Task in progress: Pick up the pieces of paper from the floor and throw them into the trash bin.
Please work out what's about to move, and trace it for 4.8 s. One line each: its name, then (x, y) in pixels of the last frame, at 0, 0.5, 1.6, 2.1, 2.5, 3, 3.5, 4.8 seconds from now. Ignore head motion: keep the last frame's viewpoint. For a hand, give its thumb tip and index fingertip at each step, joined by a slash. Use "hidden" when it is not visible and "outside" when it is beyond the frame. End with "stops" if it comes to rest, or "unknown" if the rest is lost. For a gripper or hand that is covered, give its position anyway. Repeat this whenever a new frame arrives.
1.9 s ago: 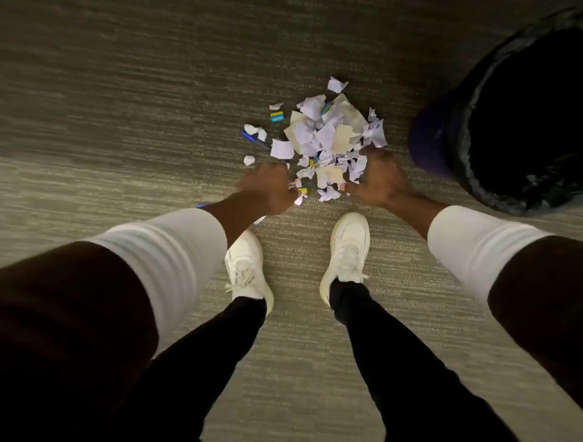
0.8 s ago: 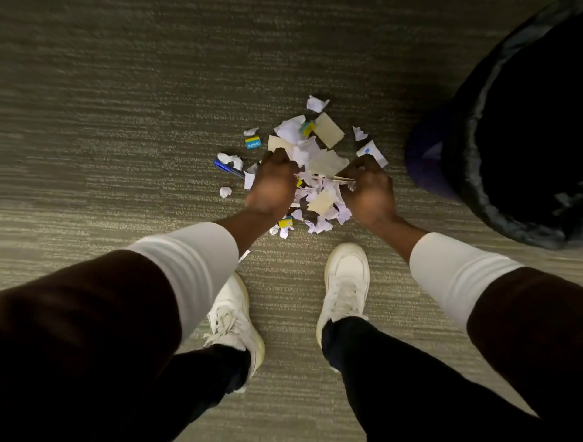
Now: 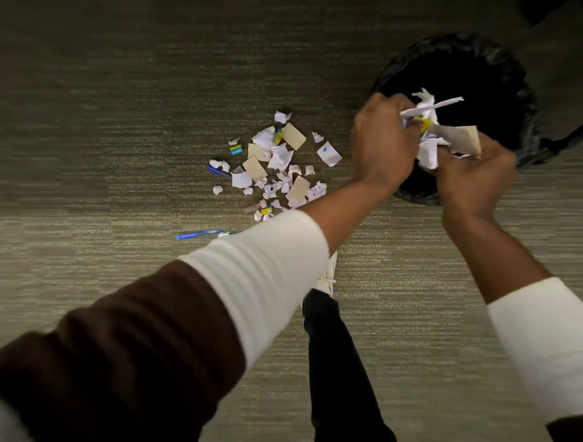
bunch of small paper scraps: (297, 190) (297, 190) (291, 188) (290, 197) (310, 187) (427, 139) hidden hidden
bunch of torn white and beige paper: (278, 142) (278, 142) (278, 142) (278, 142) (278, 142) (278, 142) (278, 142) (278, 160)
left hand: (408, 122)/(407, 120) (399, 155)/(405, 144) (264, 191)/(265, 165) (259, 195)/(269, 183) (289, 192)/(287, 177) (400, 152)/(398, 128) (311, 168)/(315, 165) (255, 168)/(260, 154)
right hand: (436, 137)/(445, 129) (441, 151)/(442, 134) (285, 207)/(281, 177) (298, 200)/(295, 186) (312, 202)/(314, 186) (417, 146)/(433, 133) (351, 146)/(354, 125) (282, 175)/(276, 156)

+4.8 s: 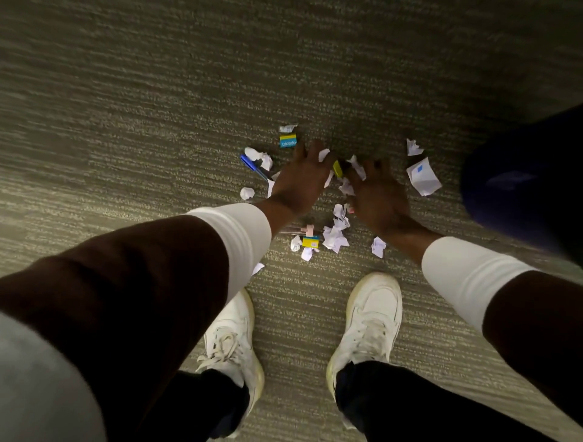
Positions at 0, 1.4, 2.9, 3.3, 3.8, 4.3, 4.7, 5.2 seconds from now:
bunch of torn white and beige paper: (344, 168) outside hidden hidden hidden hidden hidden hidden
bunch of crumpled white scraps: (336, 232) (336, 232) (329, 238) (364, 240) (491, 271) outside outside hidden
square white paper scrap: (271, 188) (271, 188) (300, 190) (304, 199) (433, 210) hidden hidden hidden
right hand: (350, 192)/(347, 162) outside (339, 242)/(322, 222) (364, 246)/(358, 243) (463, 273)/(474, 254) outside outside (344, 270)/(383, 243)

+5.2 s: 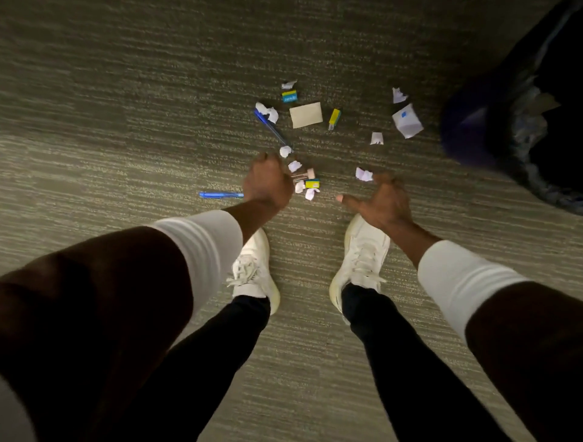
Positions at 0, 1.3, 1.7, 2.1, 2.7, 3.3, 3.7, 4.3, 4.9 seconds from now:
small yellow and blue box: (312, 184) (321, 185) (341, 186) (393, 187) outside (560, 147) hidden hidden hidden
crumpled white paper scrap: (267, 208) (267, 208) (267, 208) (267, 208) (267, 208) (267, 208) hidden hidden (300, 202)
left hand: (281, 174)/(277, 167) (303, 165)/(293, 148) (301, 167)/(299, 161) (346, 166)/(342, 160) outside (370, 205)/(369, 213) unknown
right hand: (336, 197)/(369, 177) (314, 191)/(320, 176) (331, 188)/(335, 180) (376, 190)/(387, 180) outside (425, 182)/(437, 166) (371, 164)/(399, 115) (370, 141)/(379, 110) (376, 145)/(382, 147)

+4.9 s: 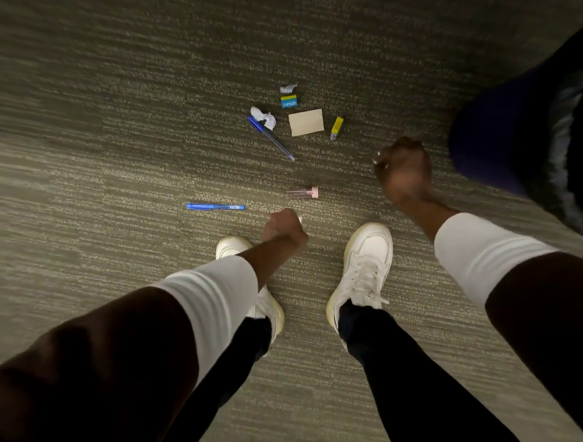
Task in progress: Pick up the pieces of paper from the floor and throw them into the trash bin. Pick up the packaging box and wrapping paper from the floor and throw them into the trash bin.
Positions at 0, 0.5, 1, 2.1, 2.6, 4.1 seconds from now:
beige cardboard piece: (306, 122) (306, 122) (306, 122) (307, 122) (312, 127) (361, 194)
small blue and yellow box: (289, 101) (289, 101) (289, 101) (289, 101) hidden (304, 157)
narrow yellow box: (337, 128) (337, 128) (337, 128) hidden hidden (378, 212)
crumpled white paper scrap: (300, 220) outside hidden hidden hidden hidden
left hand: (300, 233)/(291, 224) (535, 186)/(495, 170) outside (294, 118)/(287, 84) (287, 110)/(287, 91) (299, 158)/(303, 154)
right hand: (383, 159)/(388, 160) outside outside (314, 143)/(308, 112) (328, 135)/(328, 132) (371, 209)/(376, 207)

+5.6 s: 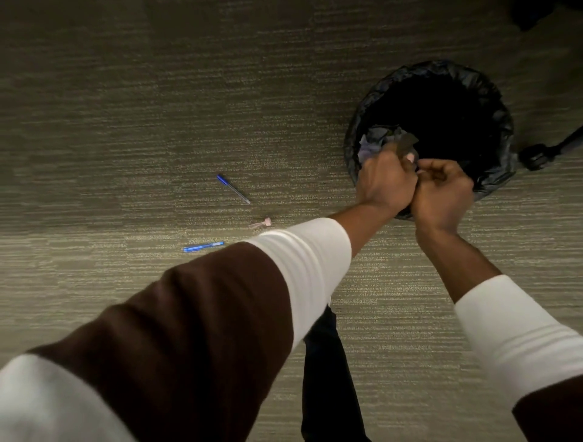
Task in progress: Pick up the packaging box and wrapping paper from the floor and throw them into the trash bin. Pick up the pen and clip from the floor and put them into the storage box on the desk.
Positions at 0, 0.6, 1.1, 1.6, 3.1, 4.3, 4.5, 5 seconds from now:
clear pen with dark blue cap: (234, 190) (234, 190) (234, 190) (234, 190) (202, 250) (94, 278) outside hidden
light blue pen: (204, 247) (204, 247) (204, 247) (204, 247) (198, 251) (69, 288) outside hidden
pink binder clip: (264, 222) (264, 222) (264, 222) (262, 226) (169, 278) (37, 309) outside hidden
left hand: (406, 154)/(400, 157) (290, 220)/(293, 226) (250, 238)/(247, 227) (252, 235)/(254, 223) (178, 285)/(167, 283) (43, 336)/(35, 323) outside unknown
right hand: (425, 174)/(419, 166) (304, 204)/(297, 201) (251, 206)/(250, 204) (225, 200)/(231, 185) (206, 251)/(208, 246) (116, 298)/(105, 311) (26, 274)/(36, 294) unknown

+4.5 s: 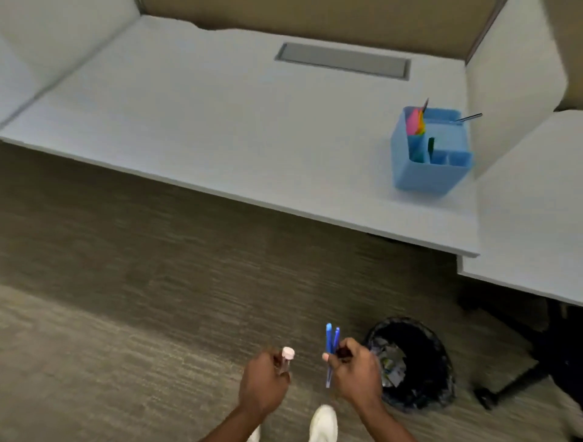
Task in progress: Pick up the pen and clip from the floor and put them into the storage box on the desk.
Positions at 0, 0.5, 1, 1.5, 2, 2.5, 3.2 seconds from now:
clear pen with dark blue cap: (335, 347) (422, 331) (428, 255) (461, 156) (472, 127) (444, 144) (456, 134)
light blue pen: (329, 349) (417, 329) (424, 253) (458, 153) (466, 126) (440, 142) (459, 129)
pink binder clip: (287, 356) (344, 314) (351, 240) (363, 183) (381, 162) (406, 123) (470, 130)
left hand: (289, 364)/(284, 369) (350, 339)/(341, 329) (356, 260)/(349, 250) (366, 196)/(362, 184) (387, 175)/(381, 161) (410, 142)/(414, 107) (482, 135)/(470, 119)
right hand: (323, 359)/(338, 363) (402, 337)/(415, 336) (410, 259)/(422, 255) (448, 160)/(458, 165) (457, 136)/(470, 136) (431, 161)/(443, 155) (460, 182)/(459, 183)

